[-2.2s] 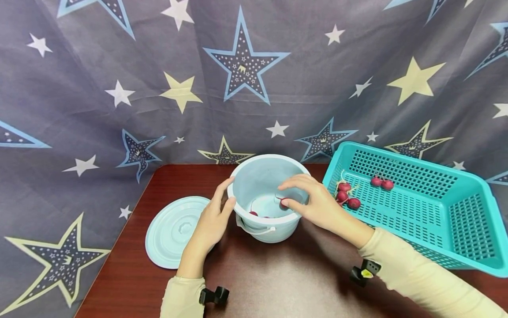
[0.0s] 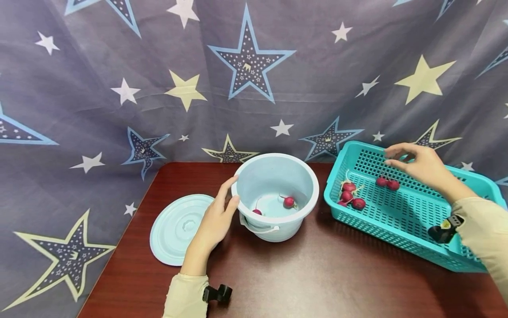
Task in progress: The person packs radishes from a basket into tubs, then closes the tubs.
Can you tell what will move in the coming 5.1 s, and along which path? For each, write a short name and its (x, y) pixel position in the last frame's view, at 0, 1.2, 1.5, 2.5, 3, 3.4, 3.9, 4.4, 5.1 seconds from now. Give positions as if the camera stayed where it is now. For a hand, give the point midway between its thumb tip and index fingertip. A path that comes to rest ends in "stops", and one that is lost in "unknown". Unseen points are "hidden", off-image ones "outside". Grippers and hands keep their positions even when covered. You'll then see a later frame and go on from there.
red radish: (394, 185) (394, 185) (393, 185) (393, 184) (393, 185) (395, 182) (397, 176) (397, 169) (380, 169)
right hand: (377, 158) (388, 185) (388, 185) (387, 185) (386, 186) (388, 182) (390, 177) (390, 170) (376, 171)

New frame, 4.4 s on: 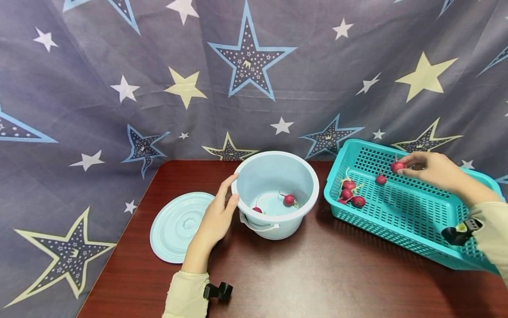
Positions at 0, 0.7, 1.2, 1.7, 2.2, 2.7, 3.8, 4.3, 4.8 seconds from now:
red radish: (398, 167) (380, 167) (364, 170) (346, 170) (323, 172) (297, 182) (284, 192) (278, 198) (278, 198)
right hand: (390, 168) (376, 169) (359, 172) (342, 171) (321, 173) (293, 184) (278, 194) (284, 188) (303, 177)

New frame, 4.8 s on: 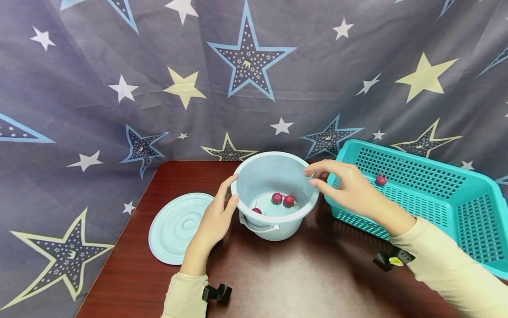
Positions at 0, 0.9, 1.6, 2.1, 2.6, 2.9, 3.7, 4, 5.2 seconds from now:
right hand: (303, 178) (344, 165) (367, 158) (374, 163) (378, 172) (375, 177) (377, 181) (374, 181) (372, 181)

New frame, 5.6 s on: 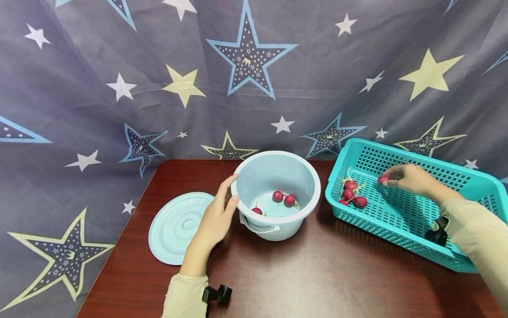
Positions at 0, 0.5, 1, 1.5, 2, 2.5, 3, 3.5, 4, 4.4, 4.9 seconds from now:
red radish: (383, 179) (385, 167) (379, 164) (368, 165) (346, 171) (323, 178) (298, 186) (285, 197) (283, 199) (282, 210) (282, 210)
right hand: (376, 180) (375, 167) (370, 163) (359, 166) (340, 172) (317, 179) (293, 186) (278, 197) (275, 199) (279, 196) (312, 178)

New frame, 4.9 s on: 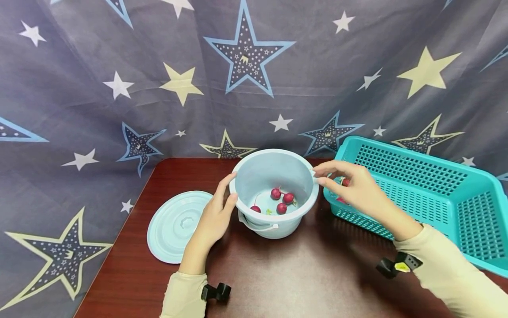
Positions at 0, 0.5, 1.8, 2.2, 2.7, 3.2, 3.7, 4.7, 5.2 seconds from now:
right hand: (310, 176) (332, 179) (355, 191) (363, 180) (364, 185) (356, 196) stops

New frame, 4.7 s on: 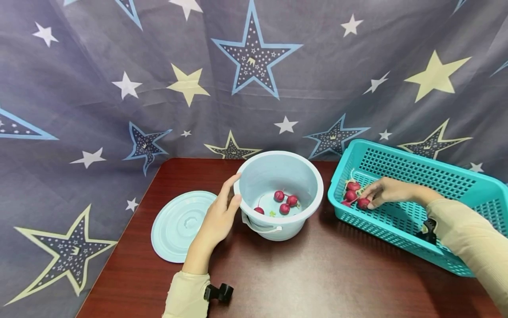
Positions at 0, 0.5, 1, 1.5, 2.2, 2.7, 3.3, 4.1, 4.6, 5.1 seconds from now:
red radish: (364, 203) (366, 201) (371, 195) (374, 185) (369, 181) (360, 181) (341, 182) (312, 190) (307, 192) (287, 199)
right hand: (358, 203) (359, 200) (364, 195) (368, 185) (363, 180) (354, 181) (335, 182) (307, 190) stops

